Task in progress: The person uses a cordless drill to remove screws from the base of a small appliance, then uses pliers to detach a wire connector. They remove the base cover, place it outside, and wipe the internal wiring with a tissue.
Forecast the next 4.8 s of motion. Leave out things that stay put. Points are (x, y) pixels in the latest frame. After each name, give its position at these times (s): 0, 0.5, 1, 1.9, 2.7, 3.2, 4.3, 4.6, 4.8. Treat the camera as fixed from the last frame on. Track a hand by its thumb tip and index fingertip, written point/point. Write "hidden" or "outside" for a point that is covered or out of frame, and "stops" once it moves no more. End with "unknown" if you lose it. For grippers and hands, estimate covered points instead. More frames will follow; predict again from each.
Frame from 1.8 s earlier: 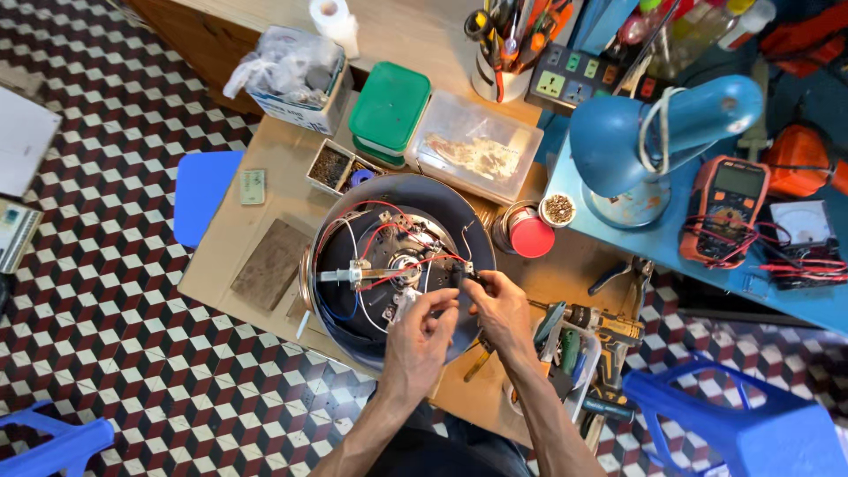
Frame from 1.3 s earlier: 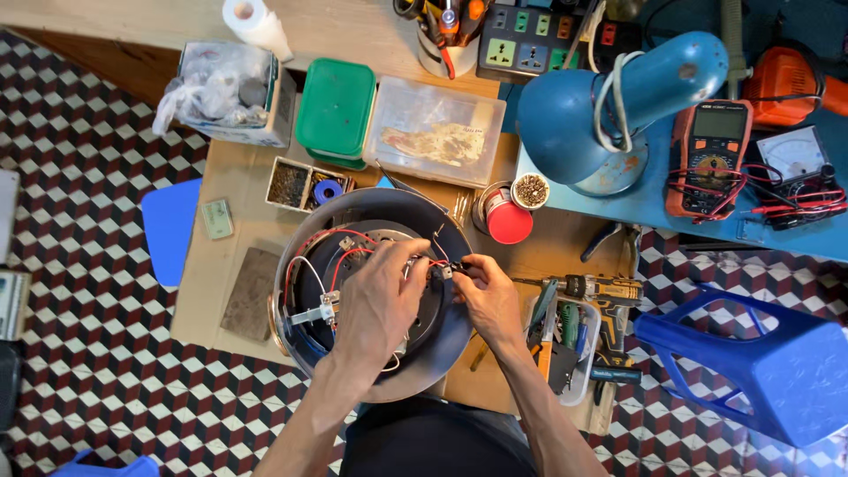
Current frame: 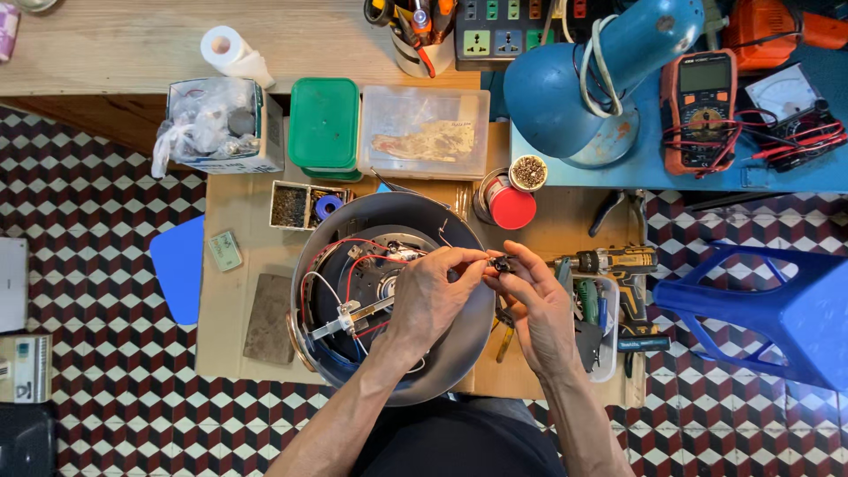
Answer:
black connector on red wire: (501, 264) (495, 261) (504, 267) (506, 287) (506, 278) (496, 278) (483, 277) stops
left hand: (482, 266)/(482, 258) (479, 269)/(481, 262) (490, 279)/(485, 278) (495, 294)/(491, 294) (487, 287)/(484, 287) (484, 287)/(480, 283) (477, 296)/(471, 299) stops
right hand: (507, 276)/(507, 245) (514, 251)/(494, 259) (523, 269)/(511, 247) (520, 285)/(511, 270) (533, 283)/(524, 260) (535, 288)/(528, 259) (515, 284)/(510, 257) stops

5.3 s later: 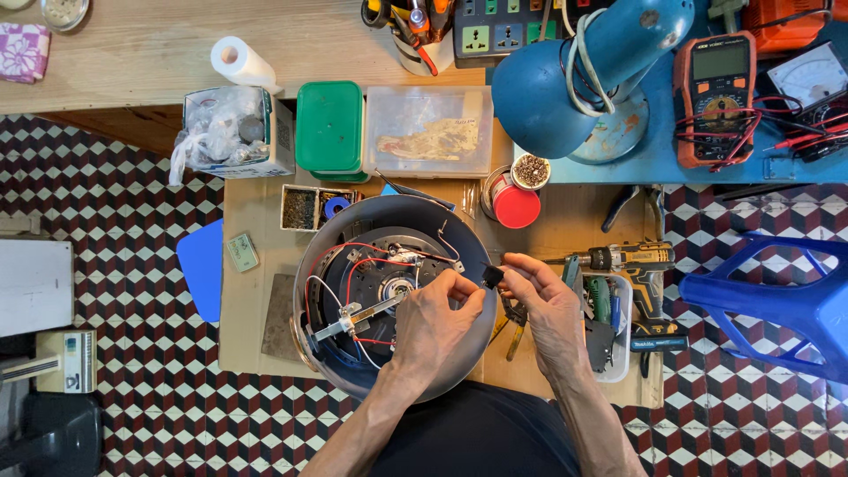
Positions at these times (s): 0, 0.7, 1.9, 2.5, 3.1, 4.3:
black connector on red wire: (492, 276) (496, 276) (489, 283) (448, 289) (417, 284) (419, 260)
left hand: (482, 293)/(471, 294) (487, 300)/(489, 298) (476, 310)/(464, 286) (445, 300)/(458, 296) (405, 292)/(425, 285) (421, 278)/(434, 263)
right hand: (510, 277)/(507, 258) (520, 274)/(514, 247) (504, 295)/(512, 258) (609, 345)/(581, 304) (617, 353)/(602, 327) (700, 321)/(677, 301)

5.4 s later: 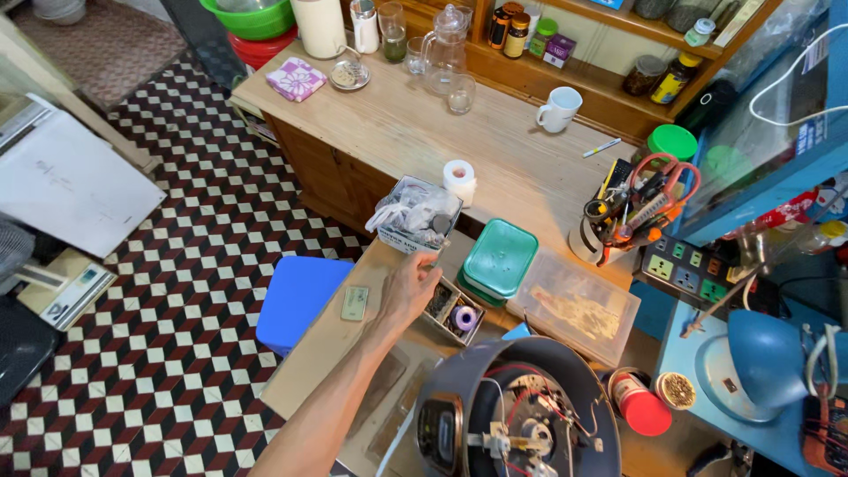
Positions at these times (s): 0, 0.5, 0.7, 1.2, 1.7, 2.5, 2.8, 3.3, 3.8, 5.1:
white toilet paper roll: (460, 182) (460, 182) (462, 189) (523, 220) (472, 247) (483, 288) (482, 300) (444, 301) (424, 289) (498, 195)
piece of white tissue: hidden hidden hidden hidden (546, 329) (620, 378) (614, 378) (726, 471) (557, 408) hidden
left hand: (441, 270)/(434, 254) (464, 172)/(449, 140) (467, 183)/(457, 166) (511, 223)/(503, 171) (464, 255)/(476, 231) (483, 295)/(495, 265) (474, 310)/(485, 293) (435, 303)/(444, 286) (417, 301)/(433, 284) (498, 186)/(497, 148)

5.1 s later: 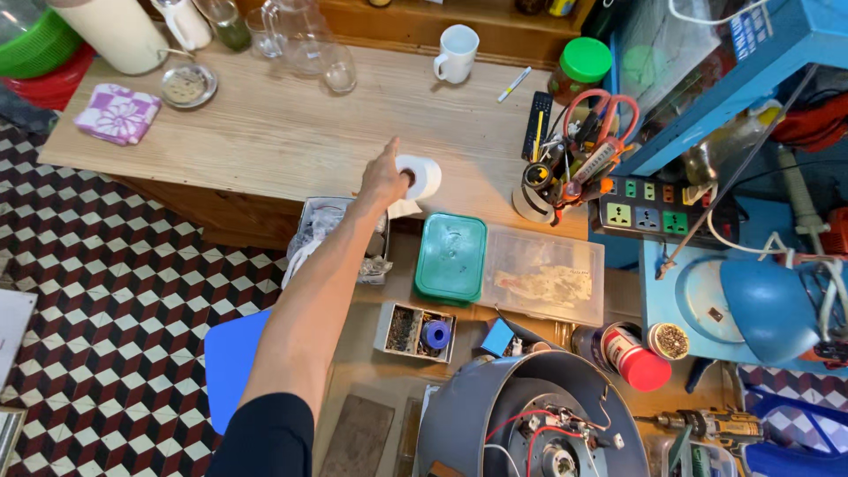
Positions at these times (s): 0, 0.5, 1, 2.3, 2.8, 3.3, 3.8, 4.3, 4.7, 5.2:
white toilet paper roll: (417, 179) (403, 186) stops
piece of white tissue: hidden hidden outside outside outside outside outside (616, 472) (640, 473) (644, 456)
white wire with metal terminal: (616, 436) (616, 436) (616, 436) (616, 436) (616, 436) (616, 436) (616, 436) (616, 436) (616, 436) (586, 414)
left hand: (413, 168)/(397, 123) (400, 180)/(382, 175) (489, 325)/(485, 288) outside outside/(630, 463) outside outside outside (619, 474)/(609, 449) (569, 386)/(557, 376)

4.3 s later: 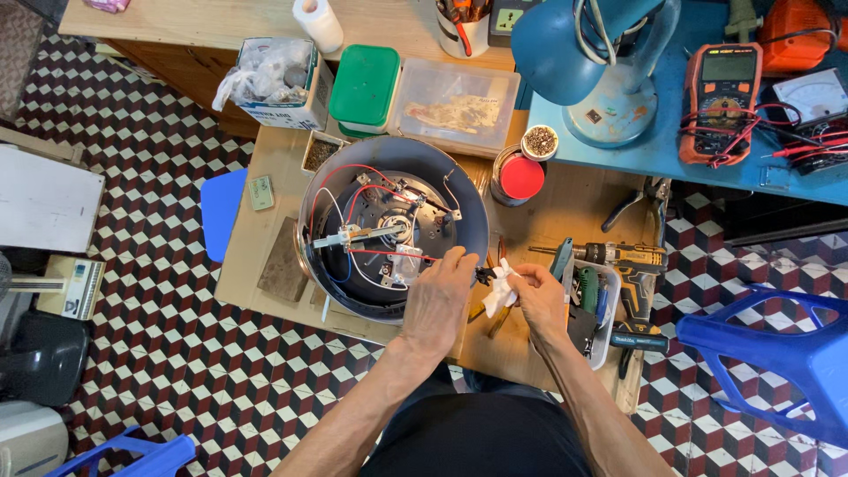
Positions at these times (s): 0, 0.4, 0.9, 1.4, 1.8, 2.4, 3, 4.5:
piece of white tissue: (501, 286) (524, 288) (526, 271) (512, 258) (500, 248) (495, 255) stops
white wire with metal terminal: (456, 211) (456, 211) (463, 222) (478, 209) (487, 211) (480, 220) stops
left hand: (463, 285)/(471, 257) (457, 251)/(454, 232) (452, 199)/(446, 193) (477, 215)/(474, 209) (482, 218)/(478, 214) (479, 228)/(475, 220) stops
right hand: (511, 274)/(512, 269) (537, 283)/(542, 271) (538, 265)/(546, 255) (525, 246)/(527, 234) (502, 219)/(494, 219) (491, 220)/(484, 223) stops

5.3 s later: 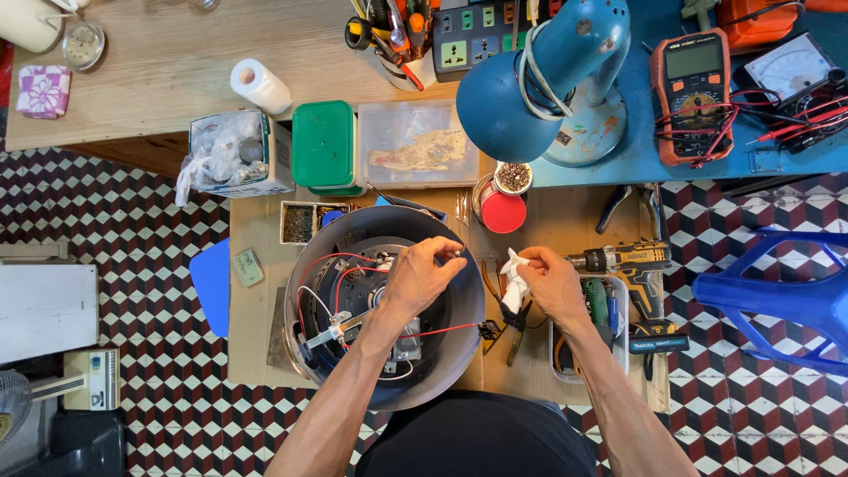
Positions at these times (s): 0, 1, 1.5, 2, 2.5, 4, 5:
blue-handled pliers: (631, 204) (631, 204) (631, 204) (631, 204) (631, 204) (612, 306) (483, 346)
white wire with metal terminal: (457, 253) (448, 275) (448, 278) (459, 285) (445, 279) (435, 265) (435, 266)
left hand: (462, 260)/(458, 245) (450, 247)/(447, 250) (449, 246)/(443, 243) (460, 283)/(455, 276) (443, 300)/(444, 287) (451, 291)/(439, 273) (441, 289)/(442, 274)
right hand: (519, 267)/(520, 256) (557, 307)/(557, 290) (509, 365)/(507, 358) (603, 352)/(599, 345) (662, 242)/(665, 235) (620, 343)/(579, 301) (490, 361)/(452, 337)

